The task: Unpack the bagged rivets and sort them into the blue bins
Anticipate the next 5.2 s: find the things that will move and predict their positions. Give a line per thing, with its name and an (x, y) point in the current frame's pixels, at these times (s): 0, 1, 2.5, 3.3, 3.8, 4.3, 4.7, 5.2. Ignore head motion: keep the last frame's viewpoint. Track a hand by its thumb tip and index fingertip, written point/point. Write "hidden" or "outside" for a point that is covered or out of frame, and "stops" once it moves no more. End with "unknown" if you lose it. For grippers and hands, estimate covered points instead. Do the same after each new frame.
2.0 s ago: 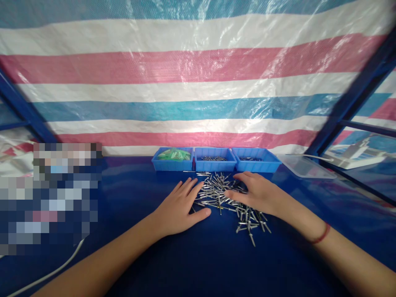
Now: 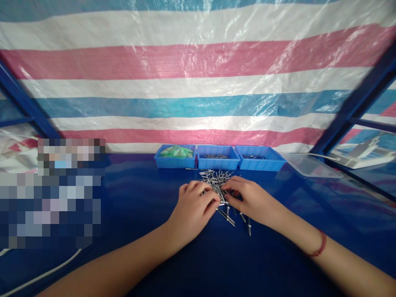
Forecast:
silver blind rivet: hidden (217, 188) (227, 167) hidden hidden hidden hidden hidden
left hand: (218, 201)/(219, 203) (214, 196)/(216, 190) (212, 192)/(211, 178) (207, 192)/(215, 188) (213, 191)/(216, 186) (217, 195)/(218, 198) (219, 200)/(219, 201) (215, 194)/(215, 194)
right hand: (227, 194)/(220, 192) (221, 189)/(218, 193) (230, 175)/(227, 179) (228, 192)/(231, 194) (221, 189)/(221, 196) (220, 194)/(216, 190) (220, 194)/(221, 197) (224, 195)/(222, 199)

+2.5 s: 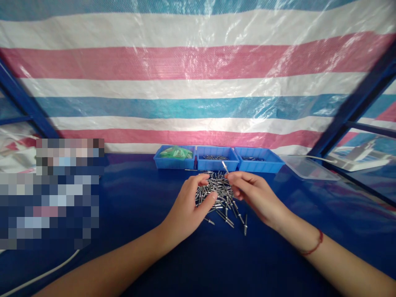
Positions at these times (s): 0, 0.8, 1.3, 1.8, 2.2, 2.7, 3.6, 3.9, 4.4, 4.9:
left hand: (212, 194)/(210, 179) (206, 193)/(214, 189) (213, 193)/(215, 188) (216, 196)/(217, 199) (218, 202)/(218, 202) (214, 196)/(214, 196) (213, 214)/(213, 213) (216, 210)/(214, 208) (212, 192)/(217, 195) (218, 204)/(215, 212)
right hand: (229, 177)/(227, 181) (227, 194)/(230, 196) (220, 190)/(220, 198) (219, 196)/(215, 191) (220, 196)/(220, 199) (223, 196)/(221, 201) (233, 183)/(235, 187) (226, 196)/(227, 201) (218, 196)/(216, 200) (221, 199)/(216, 198)

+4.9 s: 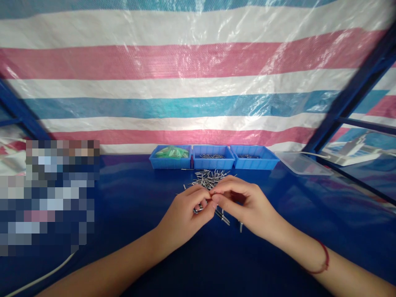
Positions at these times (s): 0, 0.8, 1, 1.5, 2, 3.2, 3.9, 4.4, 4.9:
silver blind rivet: (210, 196) (209, 188) (235, 158) hidden hidden hidden hidden hidden hidden
silver blind rivet: hidden hidden hidden hidden hidden (208, 192) (253, 156) hidden hidden
left hand: (213, 202)/(210, 211) (208, 195)/(210, 187) (209, 200)/(211, 184) (195, 193)/(204, 185) (201, 193)/(206, 187) (208, 194)/(210, 195) (197, 194)/(205, 184) (203, 211)/(203, 208) (205, 203)/(204, 196)
right hand: (215, 197)/(211, 197) (215, 192)/(213, 201) (236, 166)/(234, 171) (232, 174)/(230, 178) (219, 188)/(215, 191) (220, 193)/(214, 194) (256, 153)/(253, 159) (217, 198)/(214, 196) (219, 192)/(210, 192)

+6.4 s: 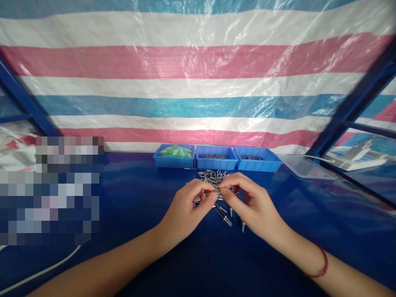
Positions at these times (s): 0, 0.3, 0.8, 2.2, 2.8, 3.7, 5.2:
silver blind rivet: (216, 190) (212, 187) (255, 159) hidden hidden hidden hidden
left hand: (214, 195)/(215, 196) (211, 192)/(211, 191) (201, 187)/(206, 184) (216, 199)/(216, 199) (211, 193)/(215, 193) (205, 211)/(203, 202) (209, 189)/(213, 195)
right hand: (223, 191)/(220, 192) (216, 192)/(214, 200) (259, 155)/(256, 162) (215, 194)/(212, 195) (220, 193)/(218, 196) (249, 158)/(245, 164) (219, 192)/(218, 196)

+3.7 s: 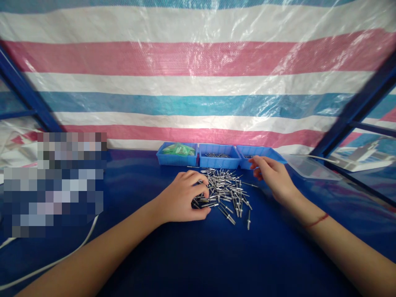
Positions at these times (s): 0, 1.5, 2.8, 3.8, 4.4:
silver blind rivet: hidden (218, 190) (255, 158) hidden hidden
left hand: (208, 208)/(207, 200) (213, 187)/(217, 193) (213, 203)/(213, 205) (217, 193)/(219, 193) (216, 192)/(218, 193)
right hand: (253, 157)/(248, 163) (223, 190)/(222, 194) (263, 154)/(255, 163) (221, 195)/(217, 197) (217, 197)/(215, 201)

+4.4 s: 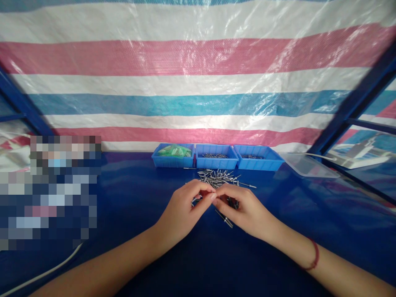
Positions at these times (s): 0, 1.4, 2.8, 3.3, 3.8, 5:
silver blind rivet: hidden hidden (212, 191) (240, 160) (244, 157) hidden
dark brass-toned rivet: hidden hidden (193, 237) (193, 237) (201, 241) hidden
left hand: (212, 195)/(214, 196) (192, 200)/(190, 206) (208, 189)/(210, 191) (203, 203)/(205, 199) (197, 230)/(198, 233) (212, 226)/(212, 231)
right hand: (214, 200)/(211, 205) (232, 178)/(229, 184) (218, 200)/(215, 203) (242, 165)/(240, 171) (248, 160)/(246, 163) (232, 179)/(227, 183)

